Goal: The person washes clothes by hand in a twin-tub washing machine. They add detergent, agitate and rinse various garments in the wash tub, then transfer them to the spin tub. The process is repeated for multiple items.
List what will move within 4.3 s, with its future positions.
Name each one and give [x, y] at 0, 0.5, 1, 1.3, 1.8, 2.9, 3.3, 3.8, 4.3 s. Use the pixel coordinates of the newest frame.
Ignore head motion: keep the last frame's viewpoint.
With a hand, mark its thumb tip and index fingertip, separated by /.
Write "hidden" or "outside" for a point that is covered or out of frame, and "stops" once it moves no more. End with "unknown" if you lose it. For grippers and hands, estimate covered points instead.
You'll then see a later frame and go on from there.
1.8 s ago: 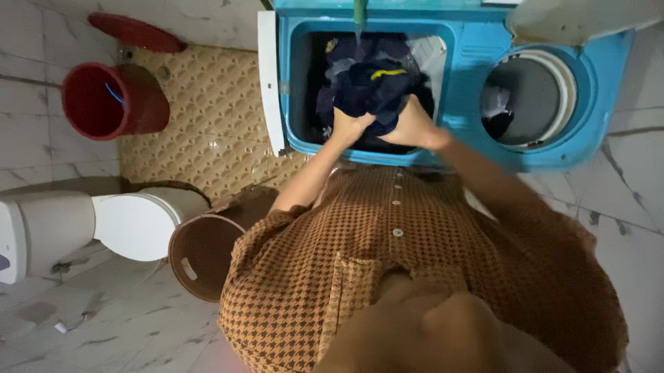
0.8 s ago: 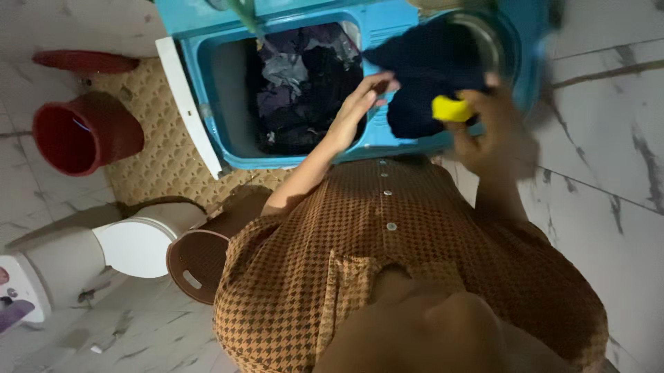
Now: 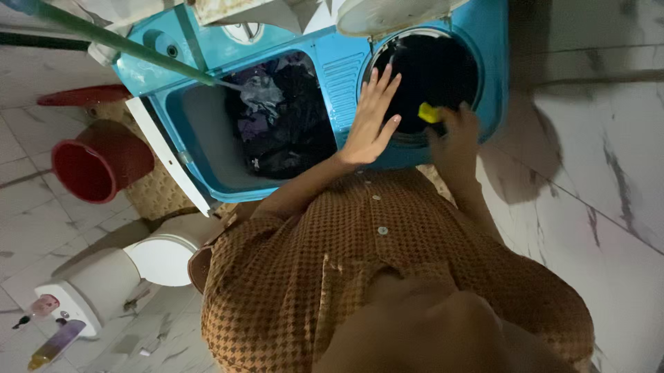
navy garment with yellow patch: [425, 81] [412, 87] stops
black garment: [301, 109] [301, 109] [301, 109] [301, 109] [337, 91] [329, 78] [338, 97] [322, 80] [317, 82]
left hand: [400, 114]/[398, 74] [382, 127]/[375, 90] [326, 126]/[303, 106] [319, 113]/[310, 102] [331, 93]/[333, 80] [336, 92]/[315, 75] [342, 115]/[328, 72] [333, 87]/[321, 69] [340, 110]/[301, 79]
right hand: [427, 133]/[439, 110] [388, 125]/[392, 99] [336, 104]/[329, 87] [321, 57]/[318, 52] [345, 91]/[355, 57] [379, 88]/[385, 76] [368, 104]/[370, 80] [331, 97]/[341, 50] [334, 91]/[331, 69]

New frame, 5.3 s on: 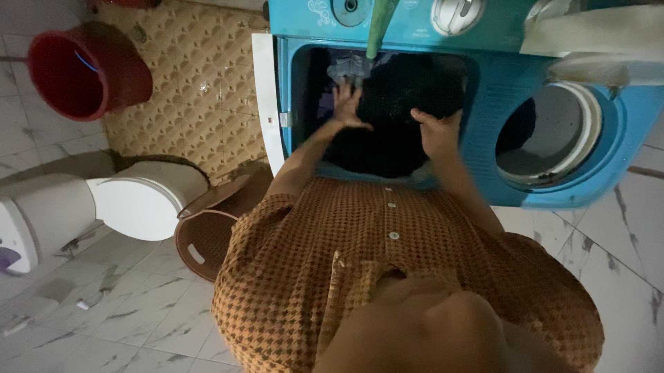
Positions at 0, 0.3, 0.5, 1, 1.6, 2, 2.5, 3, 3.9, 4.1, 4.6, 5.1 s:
black garment: [410, 91] [389, 93] [378, 90] [361, 85] [396, 91] [410, 91] [370, 74] [360, 81] [376, 98] [377, 85] [374, 90] [368, 111]
left hand: [373, 121]/[360, 76] [349, 84]/[347, 72] [352, 97]/[349, 85] [356, 101]/[342, 81] [385, 103]/[376, 82] [369, 104]/[379, 71] [363, 80]/[361, 56] [339, 61]/[364, 71] [358, 72]/[373, 75] [349, 59]/[367, 60] [370, 73]/[372, 75] [358, 80]/[372, 83]
right hand: [414, 117]/[445, 90] [415, 108]/[433, 87] [391, 122]/[409, 81] [378, 102]/[380, 90] [414, 96]/[419, 90] [424, 110]/[443, 82] [360, 95]/[387, 47] [373, 80]/[369, 65] [378, 108]/[384, 94] [389, 99]/[400, 78] [369, 111]/[376, 99] [390, 101]/[374, 113]

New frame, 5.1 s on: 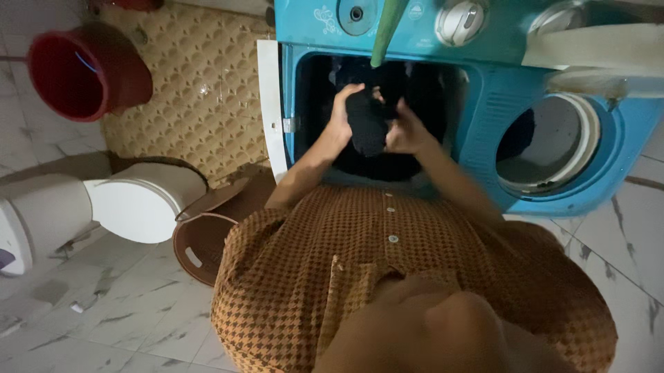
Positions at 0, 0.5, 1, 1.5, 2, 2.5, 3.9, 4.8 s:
black garment: [369, 116] [370, 111] [382, 107] [385, 124] [401, 118] [389, 117] [489, 118] [490, 105]
left hand: [360, 84]/[374, 88] [379, 109]/[383, 116] [380, 131]/[379, 109] [373, 129]/[381, 131] [397, 139]/[399, 130] [392, 143]/[376, 134] [456, 152]/[452, 102] [434, 154]/[440, 111]
right hand: [392, 106]/[375, 118] [374, 77]/[372, 81] [371, 102]/[391, 88] [406, 95]/[405, 85] [387, 116]/[391, 101] [377, 102]/[384, 88] [503, 145]/[535, 119] [450, 128]/[455, 108]

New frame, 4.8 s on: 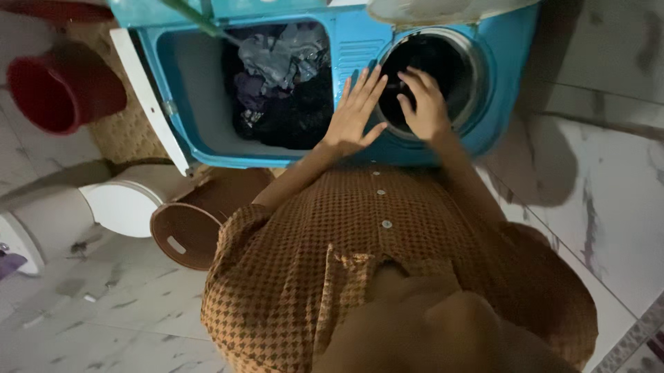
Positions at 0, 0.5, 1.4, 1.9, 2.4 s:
gray garment: [280, 56] [280, 56] [294, 29] [303, 36] hidden
purple garment: [250, 89] [250, 89] [250, 89] [250, 89] [236, 59]
left hand: [385, 124]/[383, 78] [326, 119]/[313, 83] [309, 63]/[299, 36] [314, 56]/[296, 33] [287, 28]/[302, 27]
right hand: [400, 94]/[401, 72] [338, 96]/[335, 86] [302, 1]/outside [314, 12]/[319, 3] [326, 77]/[325, 63]

